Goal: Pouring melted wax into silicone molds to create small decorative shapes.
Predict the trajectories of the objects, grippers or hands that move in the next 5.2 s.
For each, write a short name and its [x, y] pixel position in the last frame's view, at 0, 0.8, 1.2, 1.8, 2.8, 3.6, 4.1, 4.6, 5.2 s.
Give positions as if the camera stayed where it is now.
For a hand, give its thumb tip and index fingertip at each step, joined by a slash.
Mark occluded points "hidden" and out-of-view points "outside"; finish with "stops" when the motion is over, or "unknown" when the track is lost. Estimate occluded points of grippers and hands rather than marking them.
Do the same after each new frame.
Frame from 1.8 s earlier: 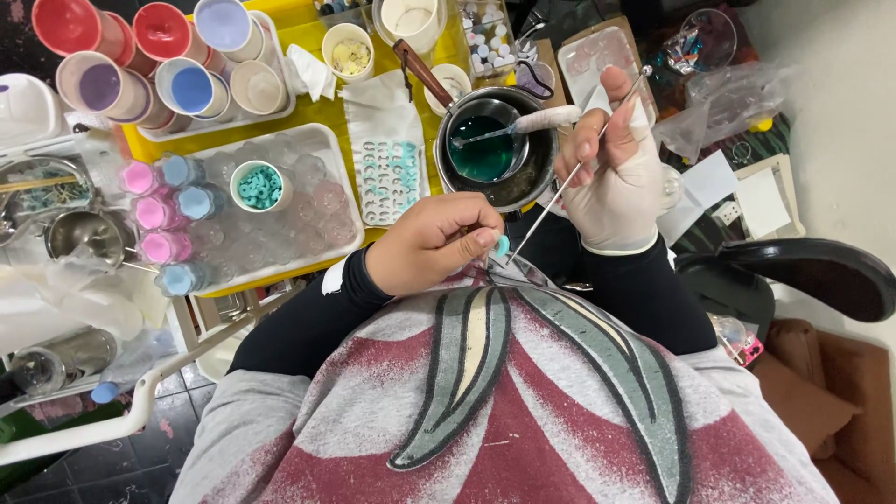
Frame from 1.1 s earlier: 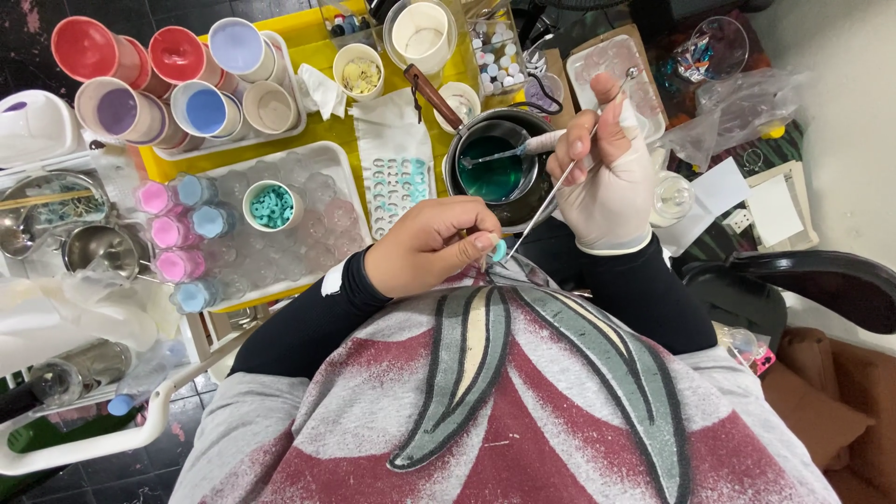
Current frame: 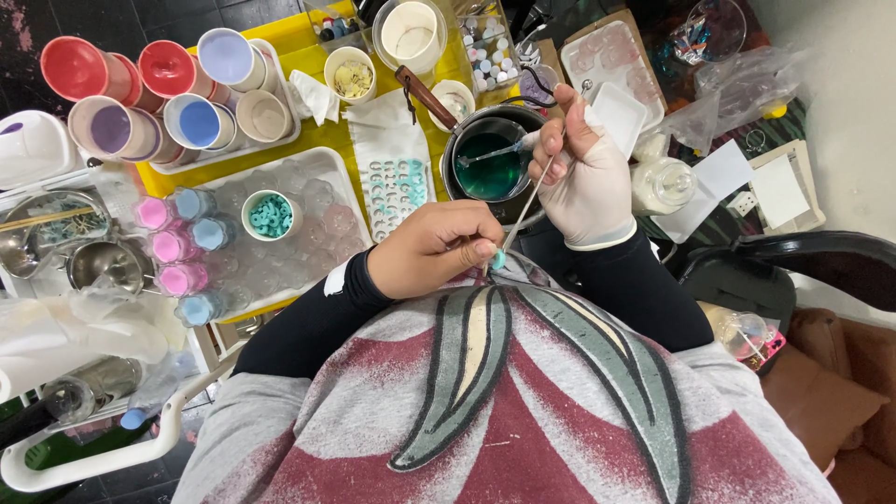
long metal stirring rod with ball end: [545, 174] [553, 181] [572, 166] [567, 163] [559, 167] [525, 164] [506, 163] [519, 149] [516, 156]
small teal wax letter: [498, 259] [495, 246] [487, 216] [488, 222] [490, 240] [484, 201] [487, 220] hidden hidden
left hand: [496, 245]/[488, 253] [487, 236]/[488, 246] [477, 209]/[477, 221] [477, 214]/[478, 229] [480, 230]/[482, 244] [472, 200]/[475, 212] [479, 233]/[480, 224] [277, 208]/[274, 212] [258, 188]/[246, 195]
right hand: [587, 104]/[558, 92] [600, 118]/[577, 98] [631, 120]/[611, 107] [626, 115]/[605, 102] [610, 110]/[591, 101] [487, 215]/[488, 179] [487, 215]/[488, 204] [494, 182]/[500, 178] [491, 177]/[498, 176]

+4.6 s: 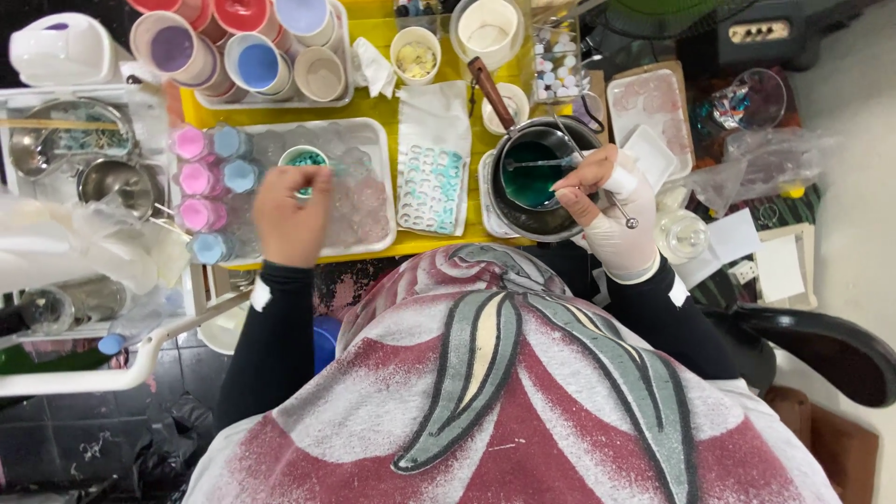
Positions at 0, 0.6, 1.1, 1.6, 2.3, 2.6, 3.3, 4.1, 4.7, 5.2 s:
long metal stirring rod with ball end: [591, 168] [583, 174] [610, 196] [604, 194] [571, 146] [575, 140] [603, 146] [615, 145] [620, 150] [583, 152]
silicone alphabet mold: [431, 188] [431, 188] [431, 188] [435, 177] [413, 155] [465, 150] [508, 154] [468, 151] [475, 143] [474, 142]
left hand: [329, 173]/[323, 176] [309, 149]/[296, 153] [458, 208]/[410, 145] [444, 187]/[399, 140] [397, 157]/[396, 132] [446, 153]/[441, 114] [503, 184]/[484, 127] [465, 167]/[448, 120] [468, 163]/[451, 112] [491, 192]/[431, 110]
right hand: [557, 194]/[564, 191] [553, 189]/[559, 189] [584, 197]/[581, 205] [576, 201]/[573, 204] [517, 202]/[520, 178] [495, 194]/[521, 135] [539, 170]/[544, 150] [552, 179]/[556, 175] [554, 171]/[560, 151] [521, 188]/[531, 160]

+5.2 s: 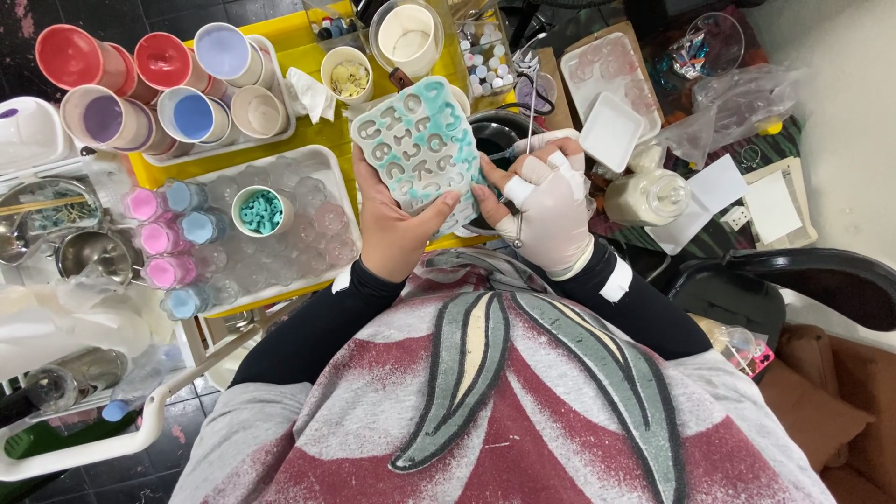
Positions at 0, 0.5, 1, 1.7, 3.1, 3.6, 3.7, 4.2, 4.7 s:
long metal stirring rod with ball end: [529, 144] [522, 145] [516, 155] [516, 154] [533, 146] [536, 143] [539, 142] [552, 127] [560, 122]
silicone alphabet mold: [419, 154] [424, 157] [438, 169] [431, 160] [441, 133] [446, 129] [448, 129] [463, 113] [450, 110]
left hand: [451, 198]/[377, 128] [451, 206]/[376, 125] [459, 218]/[393, 129] [451, 211]/[381, 115] [453, 172]/[406, 90] [459, 168]/[401, 85] [458, 167]/[400, 81] [465, 151]/[418, 69] [463, 146]/[398, 69]
right hand: [476, 190]/[480, 161] [481, 200]/[484, 175] [482, 213]/[481, 187] [488, 201]/[479, 179] [499, 167]/[507, 168] [499, 171]/[512, 171] [502, 169]/[509, 162] [507, 183]/[519, 156] [507, 170]/[516, 145]

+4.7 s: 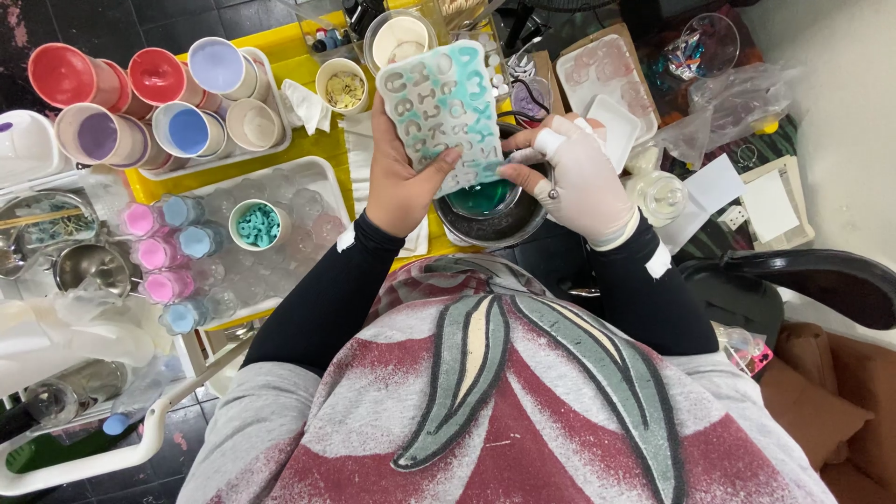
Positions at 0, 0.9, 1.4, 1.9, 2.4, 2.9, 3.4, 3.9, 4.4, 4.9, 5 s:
long metal stirring rod with ball end: [549, 129] [538, 146] [542, 156] [557, 151] [548, 139] [591, 140] [537, 130] [549, 128] [580, 125] [529, 119] [527, 119]
silicone alphabet mold: [441, 119] [444, 164] [456, 204] [470, 202] [438, 200] [454, 207] [469, 213] [478, 218] [438, 221] [429, 217] [429, 217]
left hand: [454, 154]/[389, 80] [451, 212]/[413, 134] [426, 198]/[451, 165] [440, 185]/[451, 170] [395, 182]/[408, 165] [420, 195]/[420, 182] [457, 212]/[457, 190] [468, 217]/[468, 191] [409, 204]/[411, 184] [397, 201]/[404, 179] [395, 200]/[402, 179]
right hand: [498, 177]/[507, 152] [491, 167]/[505, 162] [499, 189]/[505, 178] [512, 164]/[511, 159] [505, 197]/[511, 186] [534, 169]/[525, 161] [469, 199]/[471, 151] [491, 184]/[485, 157] [516, 175]/[524, 154] [500, 191]/[511, 180] [499, 186]/[502, 179]

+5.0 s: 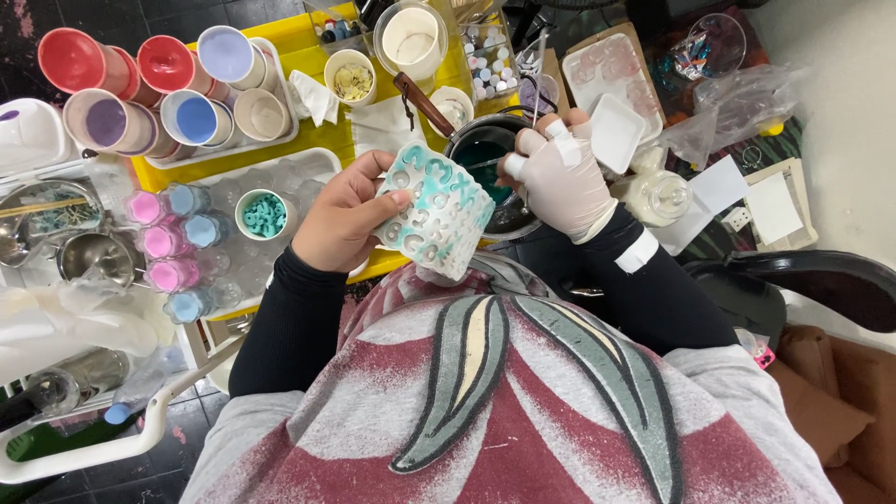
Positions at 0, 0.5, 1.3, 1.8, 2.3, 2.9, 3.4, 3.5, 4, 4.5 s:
long metal stirring rod with ball end: [536, 112] [522, 112] [533, 123] [549, 123] [527, 132] [571, 148] [566, 157] [563, 157] [552, 160] [532, 174]
silicone alphabet mold: [435, 210] [431, 209] [449, 208] [464, 208] [464, 206] [434, 215] [388, 222] [393, 216] [387, 211] [369, 197]
small teal wax letter: hidden hidden hidden hidden [472, 173] [521, 149] [530, 166] [528, 170] [517, 177] [492, 200]
left hand: [402, 192]/[409, 171] [399, 191]/[404, 168] [430, 195]/[433, 177] [451, 201]/[450, 182] [461, 208]/[459, 177] [399, 202]/[404, 176] [380, 200]/[390, 187] [386, 192]/[390, 182] [386, 169]/[374, 148] [493, 217]/[497, 180]
right hand: [506, 180]/[510, 173] [505, 179]/[481, 179] [504, 197]/[506, 183] [481, 186]/[484, 149] [464, 195]/[470, 156] [521, 158]/[520, 152] [545, 166]/[540, 164] [541, 171]/[537, 168] [522, 182]/[527, 180] [498, 203]/[502, 200]

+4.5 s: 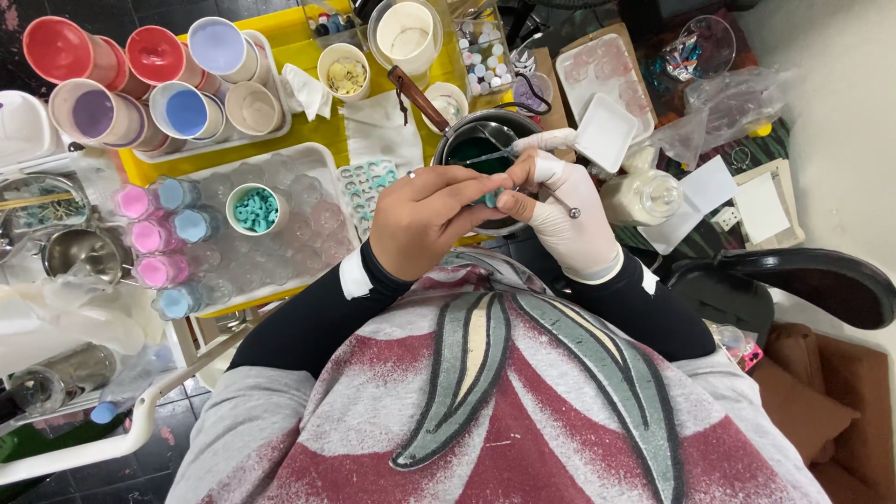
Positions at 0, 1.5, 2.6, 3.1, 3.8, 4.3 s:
long metal stirring rod with ball end: [532, 172] [545, 171] [586, 168] [720, 163] [629, 171] [637, 168]
left hand: [493, 215]/[497, 177] [496, 209]/[494, 172] [479, 201]/[487, 168] [488, 207]/[499, 179] [491, 217]/[502, 190] [493, 216]/[502, 190]
right hand: [498, 201]/[502, 198] [508, 205]/[509, 195] [547, 174]/[559, 157] [773, 159]/[694, 175] [710, 154]/[655, 175] [719, 155]/[663, 171]

